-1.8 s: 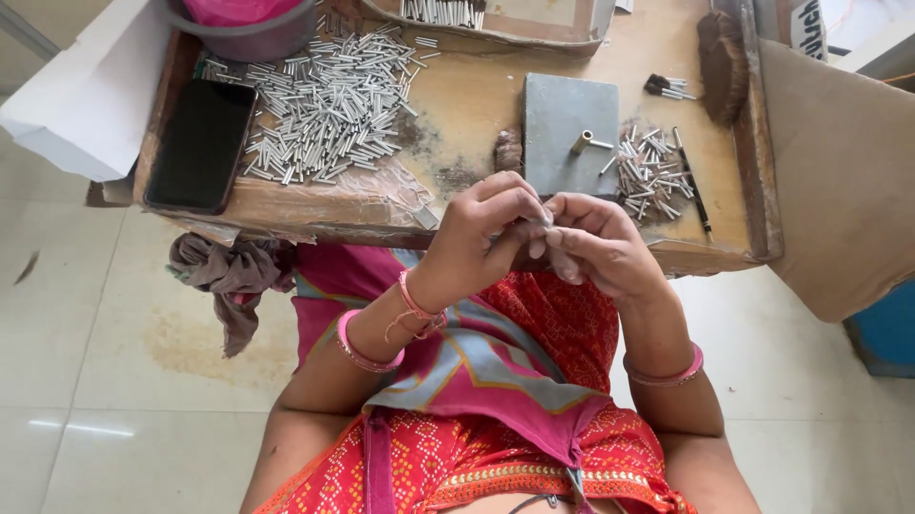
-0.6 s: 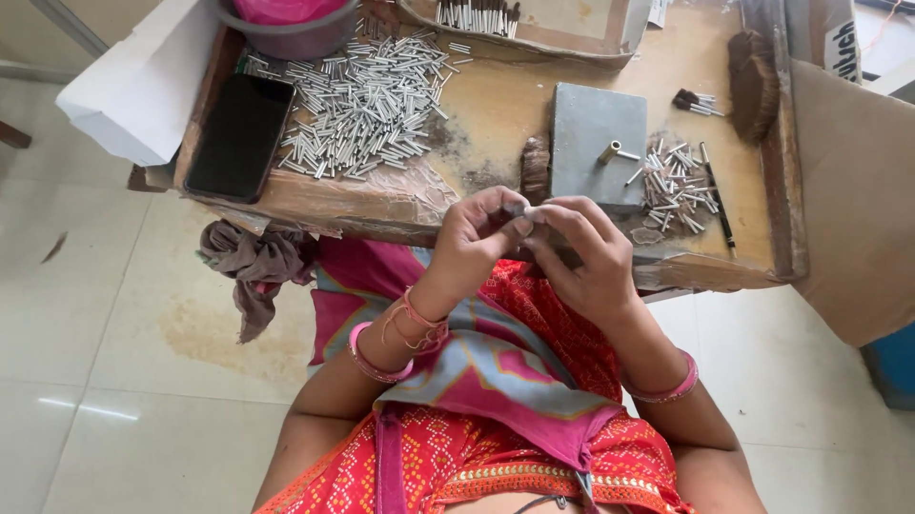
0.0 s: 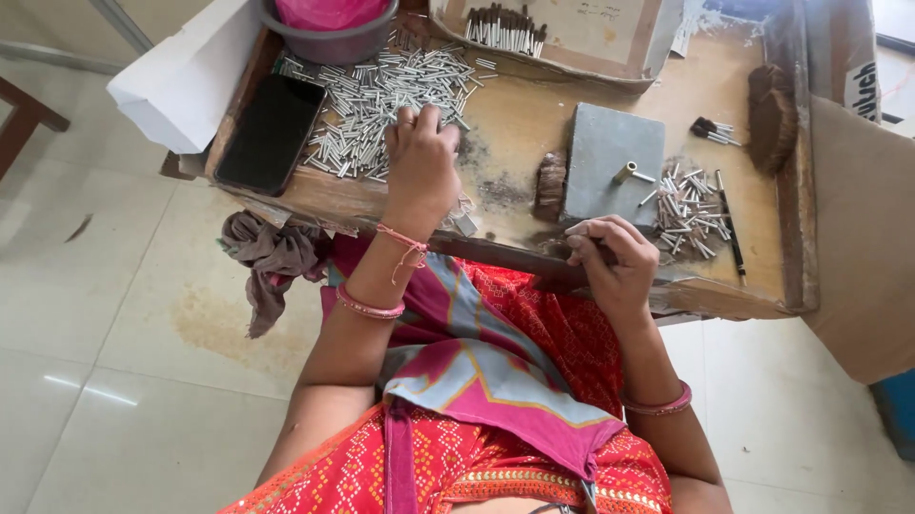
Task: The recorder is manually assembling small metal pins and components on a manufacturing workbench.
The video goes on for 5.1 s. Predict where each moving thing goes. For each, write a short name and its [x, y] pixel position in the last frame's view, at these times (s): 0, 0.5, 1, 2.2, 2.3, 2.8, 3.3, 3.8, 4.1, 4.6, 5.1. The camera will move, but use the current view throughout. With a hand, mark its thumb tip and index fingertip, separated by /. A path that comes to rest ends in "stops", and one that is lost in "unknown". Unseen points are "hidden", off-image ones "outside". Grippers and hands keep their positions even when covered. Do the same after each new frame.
small silver metal tube: hidden hidden hidden [585, 273] [587, 275] [584, 272] [586, 286] [579, 287] [534, 213] [555, 249] [580, 238]
small tuft of brown bristles: [569, 236] [576, 232] [581, 233] hidden hidden hidden hidden hidden [548, 210] hidden hidden
left hand: [445, 157]/[451, 147] [488, 162]/[499, 148] [558, 221]/[564, 213] [577, 275]/[568, 269] [579, 278]/[567, 272] [576, 278]/[563, 268] [580, 283]/[573, 277] [576, 285]/[567, 276] [535, 228]/[529, 226] [543, 242]/[537, 242] [572, 237]/[560, 232]
right hand: [577, 234]/[578, 229] [581, 234]/[584, 229] [595, 240]/[589, 236] [613, 280]/[612, 273] [612, 279]/[611, 272] [598, 281]/[603, 274] [597, 286]/[607, 270] [589, 280]/[595, 269] [567, 226]/[571, 216] [564, 253]/[571, 240] [585, 243]/[598, 235]

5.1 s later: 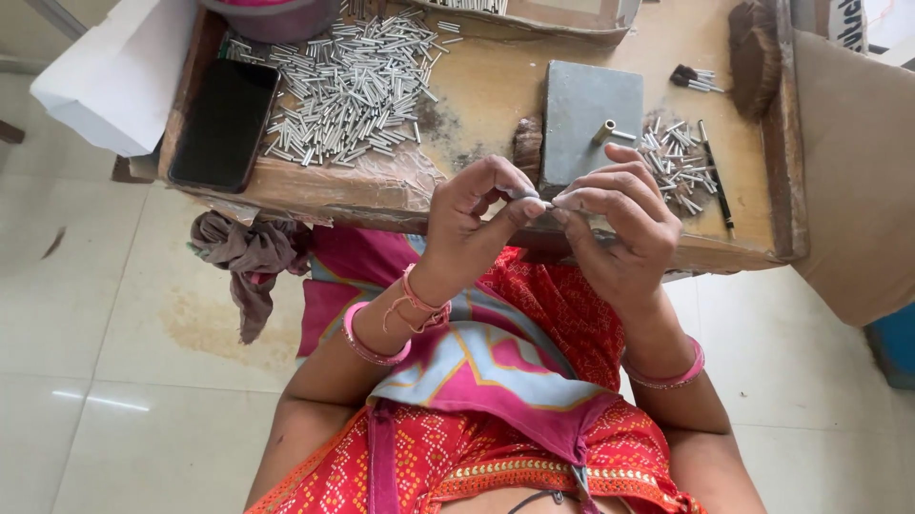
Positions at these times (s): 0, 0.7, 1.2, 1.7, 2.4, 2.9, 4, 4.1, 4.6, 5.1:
small tuft of brown bristles: hidden hidden hidden hidden hidden [518, 153] [553, 205] [558, 219] [544, 218] [554, 232]
left hand: [540, 205]/[526, 200] [559, 220]/[545, 217] [537, 200]/[530, 215] [516, 186]/[510, 136] [489, 169]/[510, 131] [511, 167]/[511, 148] [511, 201]/[546, 170] [533, 225]/[563, 199] [549, 225]/[542, 227] [400, 153]/[422, 123]
right hand: [554, 209]/[567, 199] [567, 224]/[579, 218] [558, 214]/[564, 206] [632, 172]/[634, 174] [529, 165]/[529, 153] [534, 161]/[538, 146] [564, 220]/[569, 211] [571, 226]/[572, 217] [553, 242]/[566, 215] [560, 233]/[563, 226]

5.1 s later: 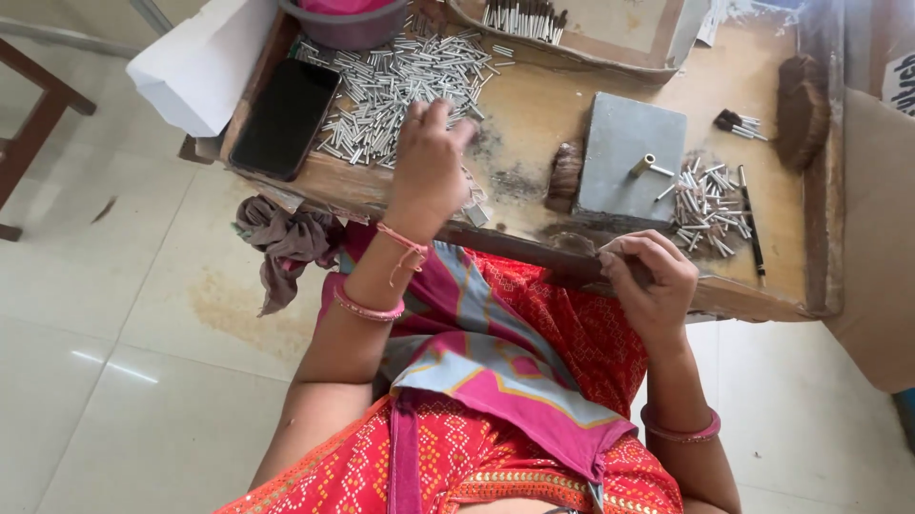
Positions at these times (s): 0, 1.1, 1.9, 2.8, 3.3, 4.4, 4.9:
small silver metal tube: hidden hidden [642, 258] [642, 268] [644, 274] [660, 261] [688, 202]
left hand: [456, 160]/[481, 133] [622, 253]/[639, 235] [632, 260]/[621, 250] [629, 266]/[620, 258] [638, 278]/[625, 272] [650, 267]/[636, 260] [619, 193]/[613, 181]
right hand: [604, 254]/[609, 247] [649, 247]/[640, 244] [666, 263]/[669, 257] [654, 277]/[669, 252] [649, 279]/[665, 268] [649, 269]/[666, 261] [689, 215]/[692, 216]

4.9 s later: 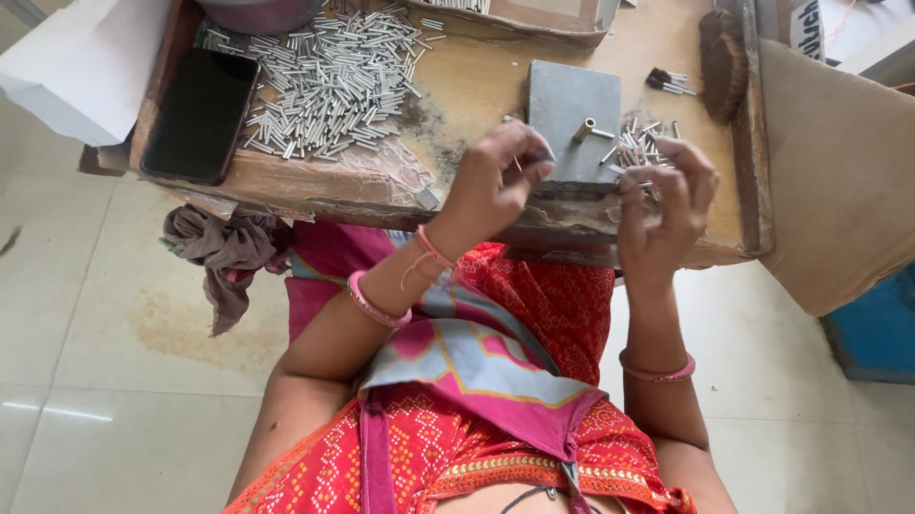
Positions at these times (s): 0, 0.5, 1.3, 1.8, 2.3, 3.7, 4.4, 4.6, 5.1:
small tuft of brown bristles: hidden hidden hidden [512, 146] [564, 196] [565, 207] hidden hidden hidden
left hand: [550, 167]/[543, 157] [535, 124]/[522, 111] [513, 94]/[510, 102] [510, 153]/[508, 141] [551, 203]/[555, 184] [504, 160]/[514, 144] [578, 209]/[593, 187] [579, 212]/[602, 187] [590, 205]/[579, 196]
right hand: [618, 183]/[621, 184] [536, 194]/[543, 184] [519, 159]/[519, 148] [527, 153]/[531, 143] [574, 191]/[566, 188] [569, 205]/[574, 203] [610, 200]/[602, 201] [612, 214]/[600, 197] [629, 206]/[627, 197]

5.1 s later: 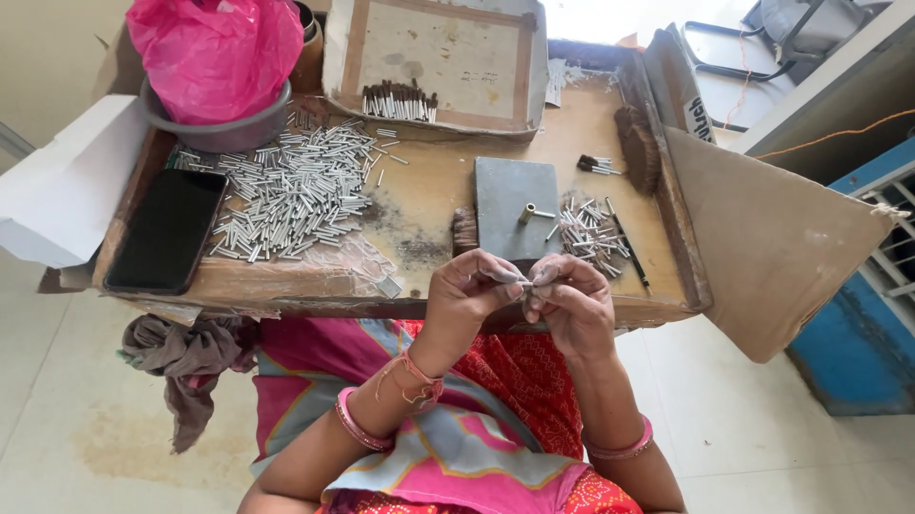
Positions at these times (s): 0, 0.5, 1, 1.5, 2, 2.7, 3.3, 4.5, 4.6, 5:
small silver metal tube: [525, 283] [519, 278] [518, 285] [511, 290] [508, 298] [499, 298] [510, 310] [517, 317] [521, 320] [517, 313]
left hand: [517, 287]/[505, 281] [511, 283]/[500, 277] [509, 289]/[497, 283] [505, 296]/[493, 290] [500, 301]/[487, 295] [497, 302]/[484, 295] [501, 312]/[494, 305] [510, 317]/[499, 322] [512, 318]/[500, 323] [515, 317]/[501, 316]
right hand: [551, 285]/[546, 278] [535, 282]/[533, 274] [542, 287]/[538, 279] [533, 293]/[530, 284] [530, 299]/[528, 293] [517, 299]/[519, 294] [522, 311]/[518, 298] [519, 318]/[529, 309] [519, 320]/[532, 314] [513, 316]/[522, 312]

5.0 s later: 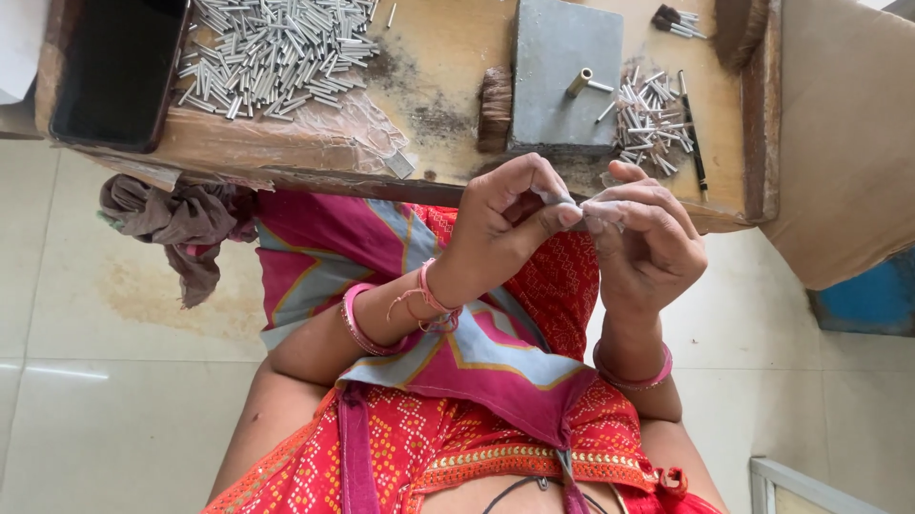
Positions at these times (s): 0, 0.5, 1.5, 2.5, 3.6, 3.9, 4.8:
small silver metal tube: [580, 208] [598, 128] hidden hidden hidden hidden hidden
small tuft of brown bristles: hidden hidden [493, 120] [545, 176] [536, 174] [540, 174] hidden
left hand: [576, 214]/[558, 210] [557, 161]/[535, 115] [485, 125]/[490, 102] [535, 176]/[540, 170] [368, 68]/[366, 48] [423, 98]/[426, 75] [533, 174]/[542, 159]
right hand: [575, 213]/[589, 208] [610, 135]/[611, 137] [509, 131]/[509, 113] [551, 210]/[543, 205] [546, 175]/[548, 168] [548, 170]/[551, 164] [570, 173]/[560, 169]

